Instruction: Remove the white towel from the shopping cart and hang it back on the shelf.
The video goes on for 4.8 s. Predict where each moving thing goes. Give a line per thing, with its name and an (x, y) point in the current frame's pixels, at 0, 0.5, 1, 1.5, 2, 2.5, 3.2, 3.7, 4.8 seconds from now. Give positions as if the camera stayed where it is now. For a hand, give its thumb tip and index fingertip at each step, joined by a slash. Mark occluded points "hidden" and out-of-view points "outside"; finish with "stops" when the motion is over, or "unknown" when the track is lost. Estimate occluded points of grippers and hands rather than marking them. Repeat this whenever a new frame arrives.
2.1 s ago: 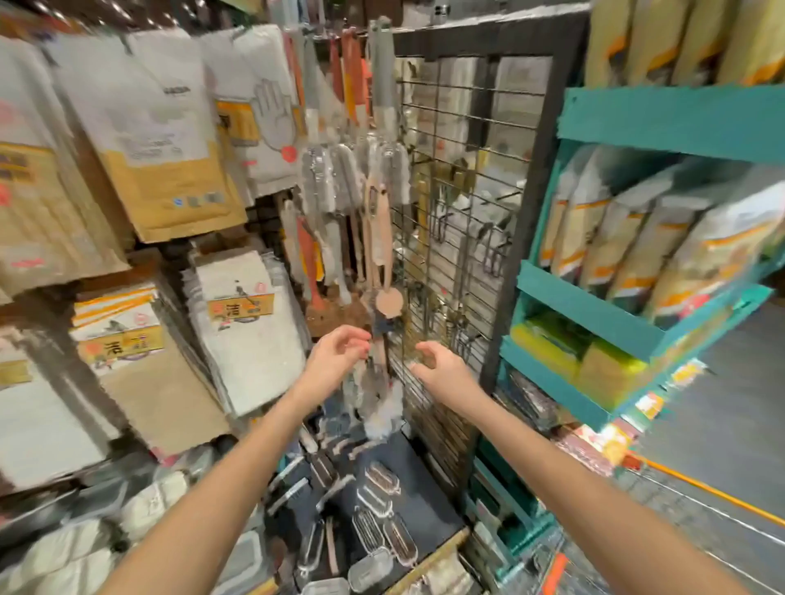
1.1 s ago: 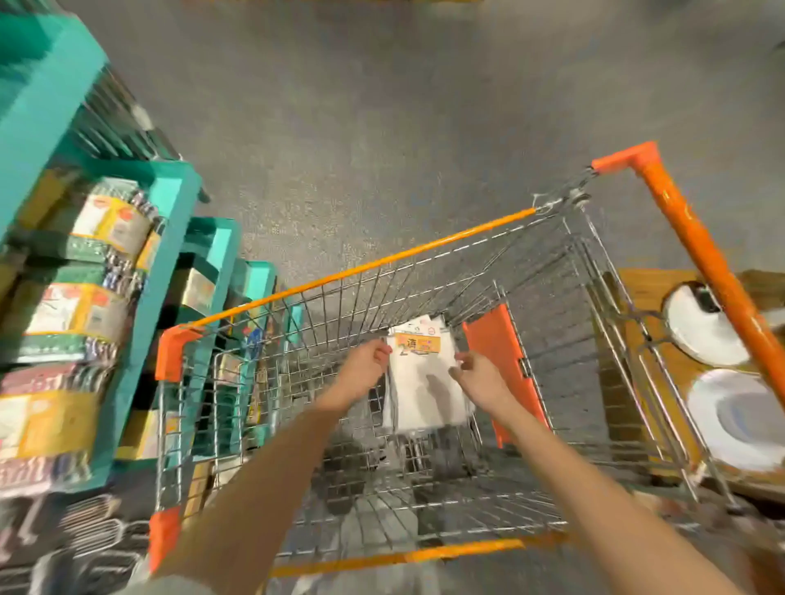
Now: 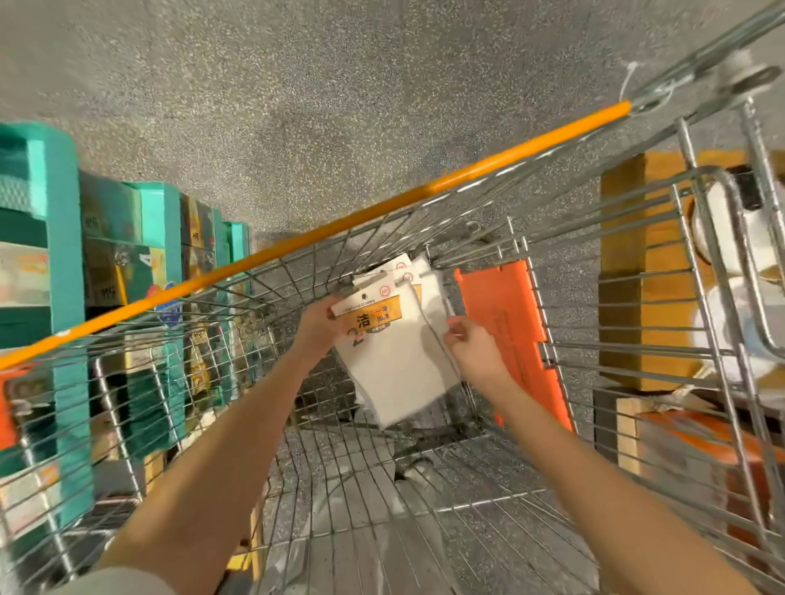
white towel with yellow label: (395, 350) (350, 354) (345, 351) (324, 376) outside hidden hidden hidden hidden
white towel with yellow label: (427, 301) (427, 301) (401, 341) (415, 418) hidden hidden hidden hidden hidden
left hand: (353, 318)/(351, 302) (298, 341)/(293, 323) (295, 345)/(295, 332) (295, 390)/(284, 385) outside unknown
right hand: (449, 335)/(447, 322) (408, 295)/(406, 275) (407, 314)/(405, 268) (429, 336)/(426, 321) outside unknown

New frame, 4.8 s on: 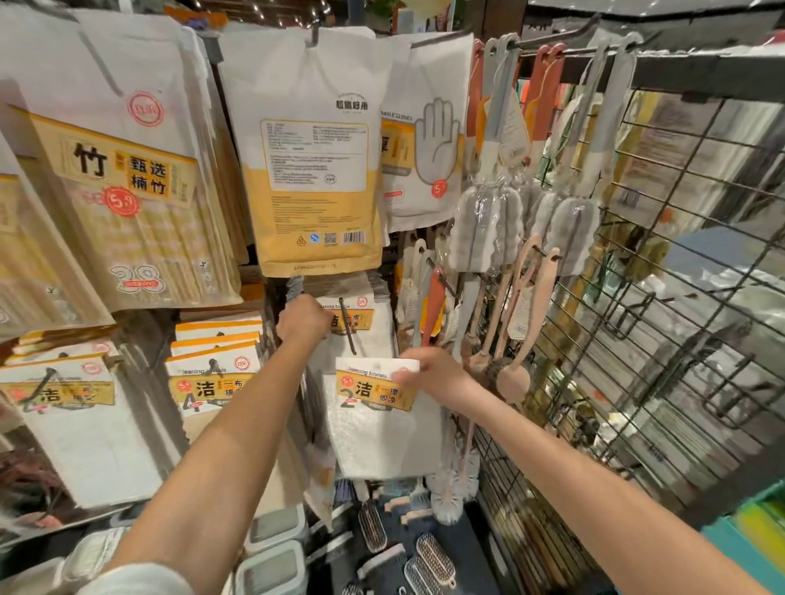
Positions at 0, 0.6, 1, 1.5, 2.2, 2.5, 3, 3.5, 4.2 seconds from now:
white towel with yellow label: (385, 420) (366, 410) (355, 385) (344, 339) stops
left hand: (331, 311)/(316, 322) (308, 330)/(323, 325) (341, 356)/(354, 350) (605, 550)/(613, 558) outside outside outside outside outside
right hand: (392, 374)/(398, 382) (366, 352)/(369, 357) (372, 337)/(387, 329) outside unknown

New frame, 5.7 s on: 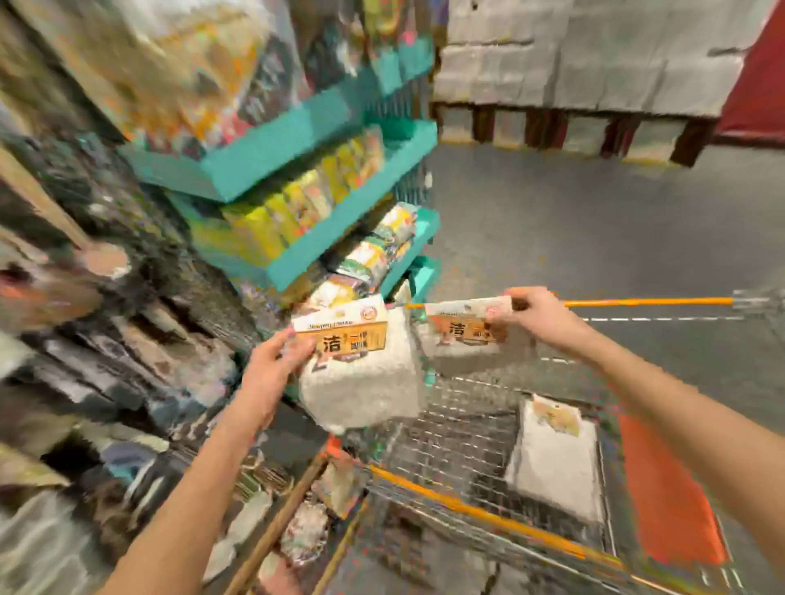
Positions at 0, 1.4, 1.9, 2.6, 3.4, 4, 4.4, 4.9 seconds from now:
white towel with yellow label: (358, 366) outside outside hidden hidden hidden hidden hidden
white towel with yellow label: (476, 337) (5, 296) outside outside outside outside hidden hidden
left hand: (317, 343)/(308, 334) outside outside outside outside (194, 297)/(198, 288) (485, 357)/(498, 351) (542, 388)/(550, 389)
right hand: (486, 318)/(497, 323) outside outside outside outside (276, 318)/(285, 306) (574, 402)/(571, 395) (611, 422)/(609, 421)

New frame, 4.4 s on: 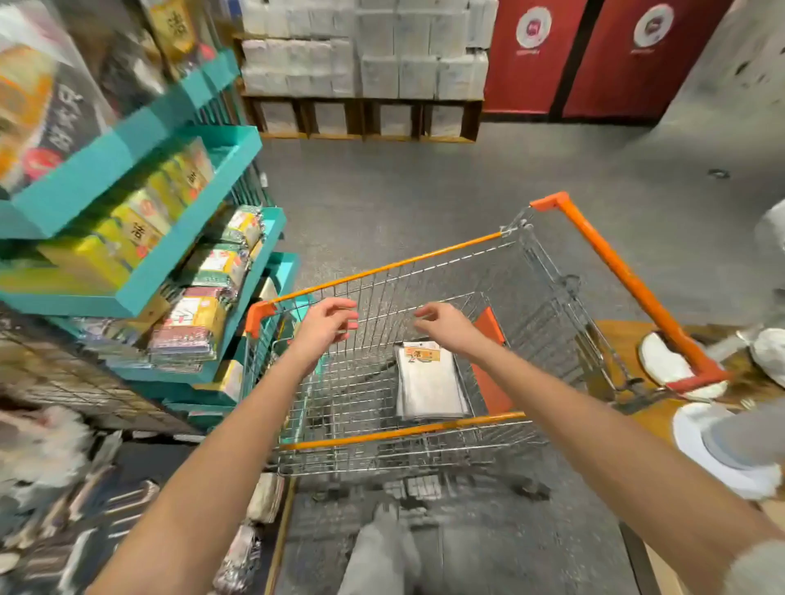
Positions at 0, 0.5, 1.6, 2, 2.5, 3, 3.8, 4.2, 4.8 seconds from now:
white towel with yellow label: (430, 380) (430, 380) (430, 380) (425, 381) (411, 381) (392, 392) (369, 301) (302, 247) outside
white towel with yellow label: hidden hidden hidden hidden (439, 360) (435, 376) (436, 288) (411, 237) (142, 328)
left hand: (348, 316)/(355, 309) (402, 331)/(409, 330) (409, 357)/(408, 343) (413, 363)/(407, 343) (387, 364)/(383, 356) (377, 367)/(369, 360) (350, 294)/(349, 288) (269, 237)/(263, 226) outside
right hand: (415, 327)/(414, 323) (450, 337)/(450, 338) (453, 360)/(449, 356) (454, 362)/(450, 358) (449, 364)/(446, 362) (428, 350)/(425, 341) (448, 289)/(452, 288) (416, 206)/(424, 206) (98, 254)/(104, 243)

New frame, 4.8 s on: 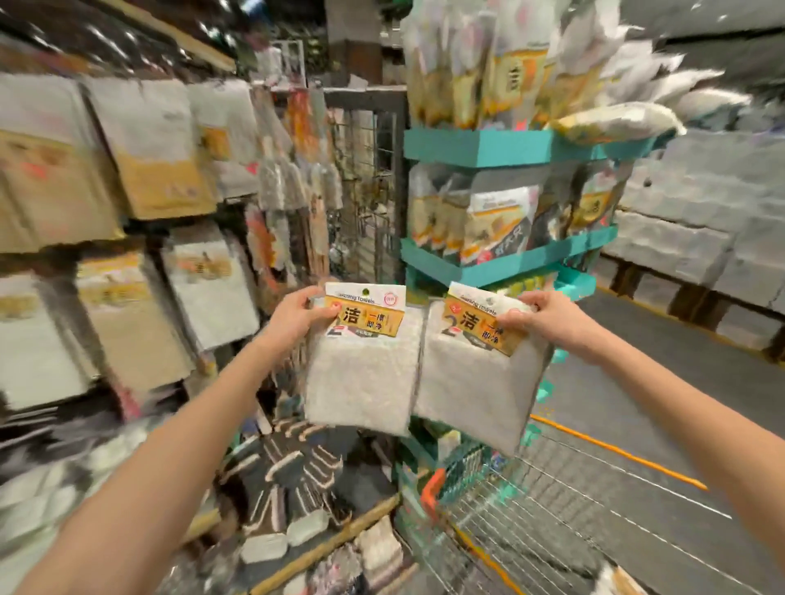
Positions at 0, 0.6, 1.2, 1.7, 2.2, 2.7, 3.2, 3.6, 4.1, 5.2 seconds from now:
white towel with yellow label: (364, 361) (205, 299) (206, 304) (195, 287) (192, 250) hidden hidden hidden hidden hidden
white towel with yellow label: (481, 371) (293, 301) (268, 298) (239, 303) (219, 310) (221, 312) (220, 300) (220, 300) (220, 300) hidden
left hand: (340, 312)/(341, 300) (183, 271)/(182, 268) (191, 277)/(184, 275) (185, 267)/(182, 266) (163, 256)/(170, 249) (160, 258)/(167, 250) (174, 254)/(177, 243) (277, 241)/(284, 233) (480, 304)/(485, 298) (693, 516)/(711, 519)
right hand: (497, 321)/(502, 317) (291, 268)/(294, 266) (262, 263)/(267, 266) (230, 262)/(234, 268) (211, 268)/(216, 271) (210, 264)/(214, 267) (226, 254)/(235, 247) (315, 247)/(315, 245) (516, 327)/(513, 318) (775, 576)/(770, 577)

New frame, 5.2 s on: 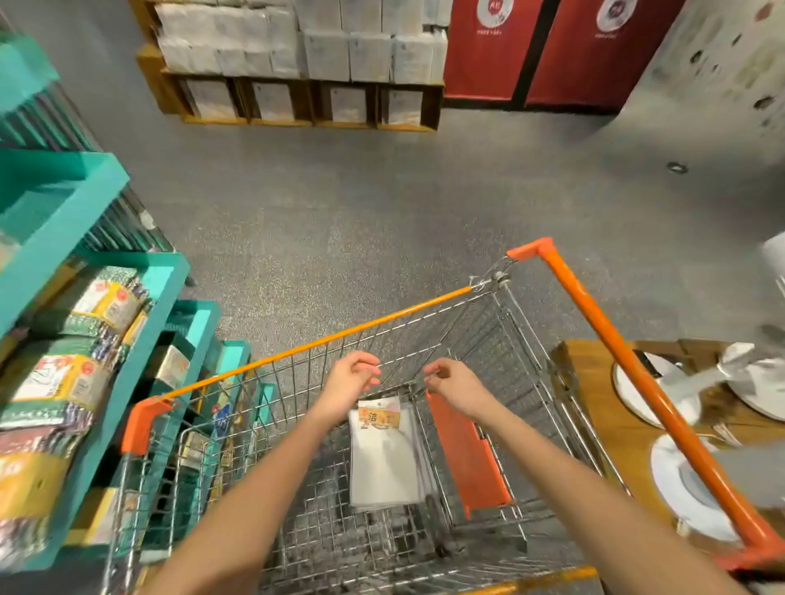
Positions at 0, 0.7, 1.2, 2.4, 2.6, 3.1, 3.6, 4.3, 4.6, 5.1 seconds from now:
white towel with yellow label: (383, 454) (383, 454) (383, 454) (352, 443) (351, 443) (338, 444) (327, 454) (250, 433) outside hidden
white towel with yellow label: hidden hidden hidden (399, 444) (399, 444) (396, 450) (390, 455) (376, 371) (279, 465) hidden
left hand: (365, 375)/(376, 369) (362, 430)/(365, 421) (363, 428)/(368, 401) (328, 431)/(326, 421) (329, 431)/(327, 423) (322, 428)/(322, 421) (309, 439)/(310, 429) (221, 408)/(218, 394) outside unknown
right hand: (426, 379)/(425, 376) (413, 427)/(410, 430) (417, 435)/(414, 432) (395, 412)/(393, 397) (394, 416)/(391, 402) (398, 432)/(398, 409) (399, 424)/(396, 412) (392, 338)/(402, 339) (285, 365)/(292, 362) unknown

